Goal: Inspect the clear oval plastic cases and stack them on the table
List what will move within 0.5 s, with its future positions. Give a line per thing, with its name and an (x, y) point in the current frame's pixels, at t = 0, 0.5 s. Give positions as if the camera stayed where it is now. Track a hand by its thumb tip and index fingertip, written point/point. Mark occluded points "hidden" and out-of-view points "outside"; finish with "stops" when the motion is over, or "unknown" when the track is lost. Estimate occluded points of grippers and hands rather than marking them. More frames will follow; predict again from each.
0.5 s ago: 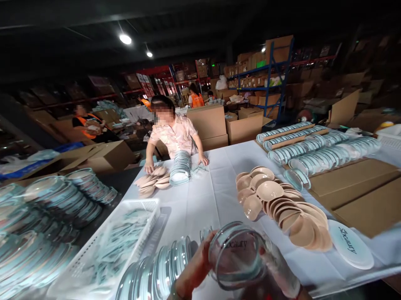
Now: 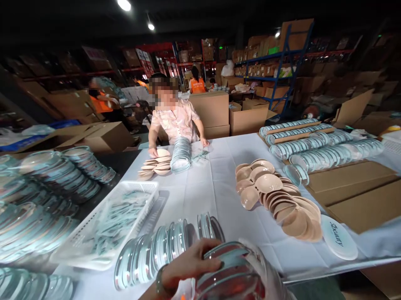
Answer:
left hand: (220, 259)/(226, 265) (226, 279)/(235, 257)
right hand: outside/(239, 251) (249, 284)/(244, 247)

